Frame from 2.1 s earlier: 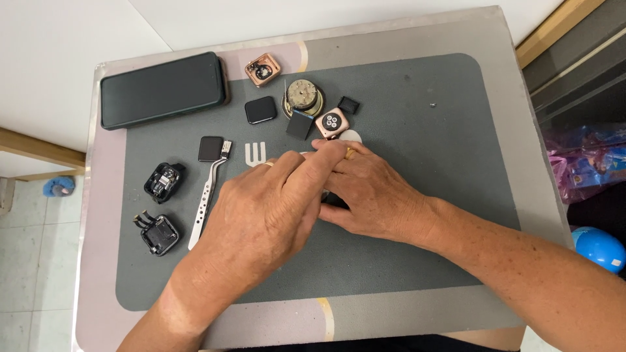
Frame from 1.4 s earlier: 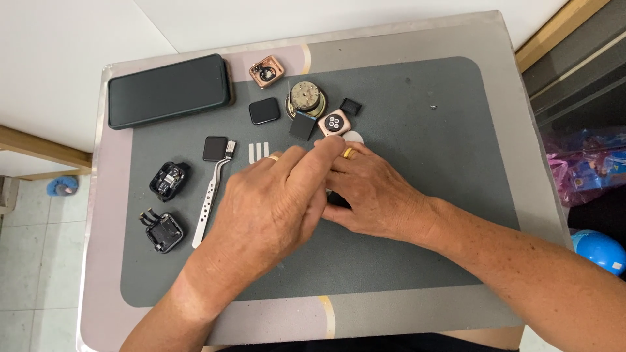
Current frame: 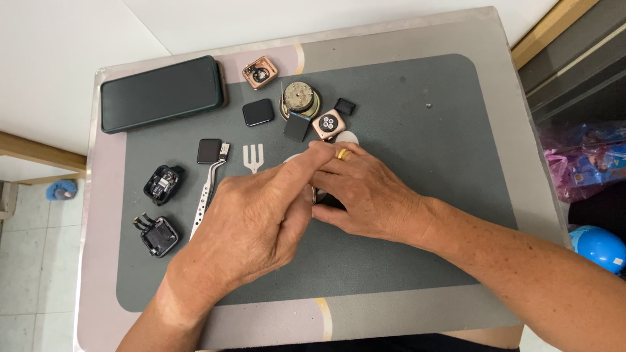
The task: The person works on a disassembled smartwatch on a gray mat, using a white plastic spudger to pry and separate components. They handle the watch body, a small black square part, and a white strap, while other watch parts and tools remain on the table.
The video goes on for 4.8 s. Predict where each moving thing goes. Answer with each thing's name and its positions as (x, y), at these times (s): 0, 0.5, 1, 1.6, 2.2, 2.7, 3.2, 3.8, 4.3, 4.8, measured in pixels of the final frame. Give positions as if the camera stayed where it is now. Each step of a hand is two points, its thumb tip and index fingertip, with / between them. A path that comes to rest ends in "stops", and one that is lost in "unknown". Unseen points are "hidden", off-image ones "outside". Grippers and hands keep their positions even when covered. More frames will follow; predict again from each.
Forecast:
left hand: (291, 192)/(331, 151) (306, 173)/(317, 148) (311, 172)/(319, 151) (299, 207)/(335, 198) (301, 204)/(343, 166) (320, 177)/(319, 145) (319, 174)/(324, 140) (322, 170)/(331, 132) (319, 174)/(333, 132) (319, 185)/(340, 142)
right hand: (308, 203)/(306, 184) (304, 206)/(307, 187) (306, 204)/(307, 190) (310, 203)/(298, 168) (310, 203)/(296, 170) (304, 204)/(297, 181) (305, 207)/(308, 192) (301, 205)/(301, 184) (304, 204)/(300, 187) (316, 188)/(327, 194)

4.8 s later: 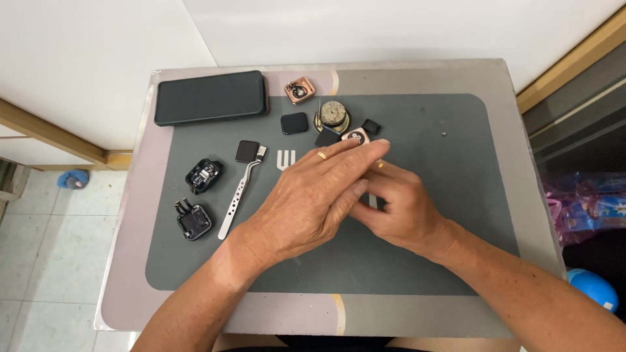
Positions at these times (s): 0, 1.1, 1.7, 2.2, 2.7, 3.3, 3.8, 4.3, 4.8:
left hand: (357, 182)/(380, 148) (334, 220)/(333, 166) (320, 214)/(331, 169) (317, 209)/(325, 163) (322, 202)/(316, 178) (321, 202)/(321, 176) (321, 202)/(326, 161) (320, 202)/(327, 155) (322, 203)/(322, 176)
right hand: (346, 190)/(355, 196) (340, 181)/(344, 141) (337, 179)/(357, 179) (324, 179)/(306, 156) (327, 168)/(301, 158) (339, 174)/(293, 147) (322, 162)/(323, 165) (322, 176)/(303, 144) (336, 176)/(290, 148)

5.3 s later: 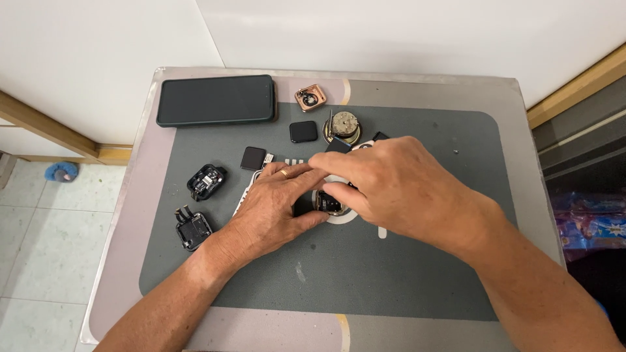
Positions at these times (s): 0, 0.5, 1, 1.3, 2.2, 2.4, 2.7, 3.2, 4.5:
left hand: (324, 215)/(332, 178) (326, 218)/(330, 187) (325, 228)/(334, 195) (325, 229)/(335, 200) (325, 228)/(335, 199) (325, 227)/(336, 195) (325, 228)/(335, 193) (325, 227)/(334, 196) (332, 222)/(333, 193)
right hand: (331, 181)/(325, 171) (342, 179)/(329, 166) (340, 203)/(308, 170) (335, 196)/(319, 181) (342, 202)/(306, 179) (342, 210)/(308, 196) (348, 207)/(306, 194) (341, 194)/(319, 184) (341, 193)/(334, 180)

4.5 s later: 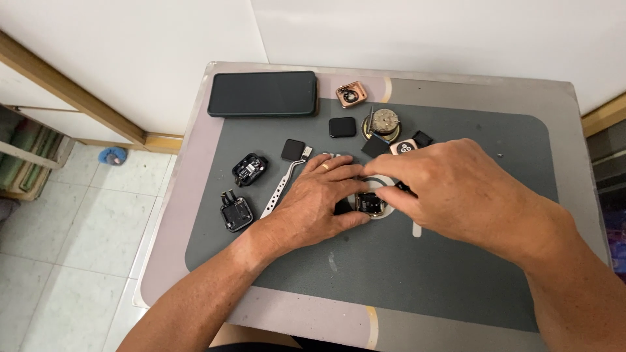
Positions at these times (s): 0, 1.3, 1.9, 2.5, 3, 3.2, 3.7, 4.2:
small black screwdriver: (402, 187) (407, 190) (400, 193) (401, 188) (392, 195) (400, 188) hidden hidden
right hand: (380, 189)/(373, 176) (391, 190)/(422, 205) (391, 196)/(361, 179) (384, 188)/(356, 169) (393, 199)/(352, 175) (380, 187)/(356, 171) (395, 207)/(351, 185) (383, 192)/(378, 190)

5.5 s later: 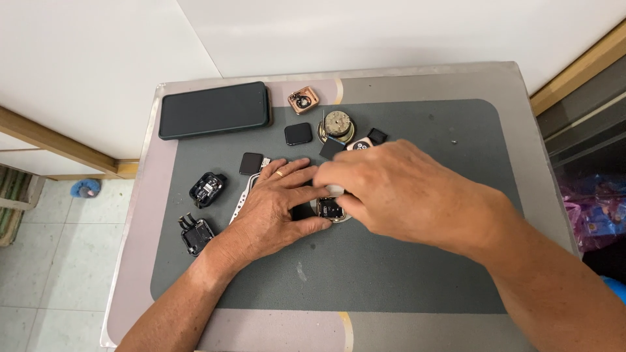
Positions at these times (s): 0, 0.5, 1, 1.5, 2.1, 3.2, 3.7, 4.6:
right hand: (344, 191)/(333, 193) (349, 201)/(298, 189) (331, 194)/(334, 194) (344, 192)/(334, 197) (345, 206)/(299, 193) (336, 191)/(325, 179) (348, 208)/(301, 184) (337, 193)/(317, 185)

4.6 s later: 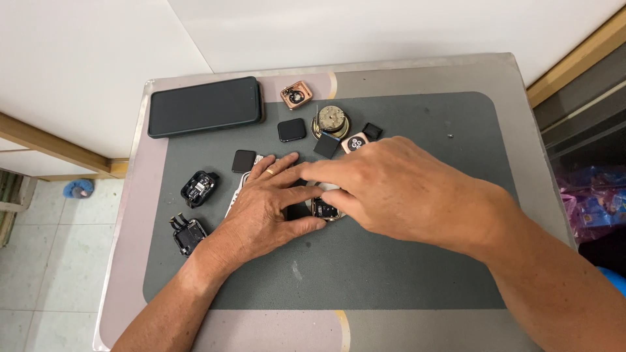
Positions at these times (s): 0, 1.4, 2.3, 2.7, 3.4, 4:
right hand: (330, 190)/(310, 182) (338, 206)/(308, 202) (336, 198)/(288, 177) (341, 202)/(291, 205) (344, 203)/(290, 198) (335, 192)/(323, 193)

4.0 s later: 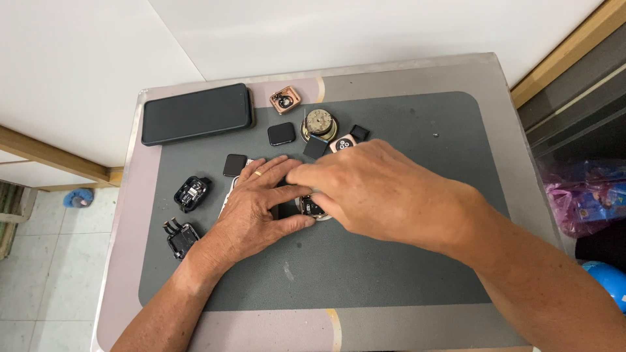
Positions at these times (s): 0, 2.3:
right hand: (322, 193)/(310, 194) (322, 191)/(294, 183)

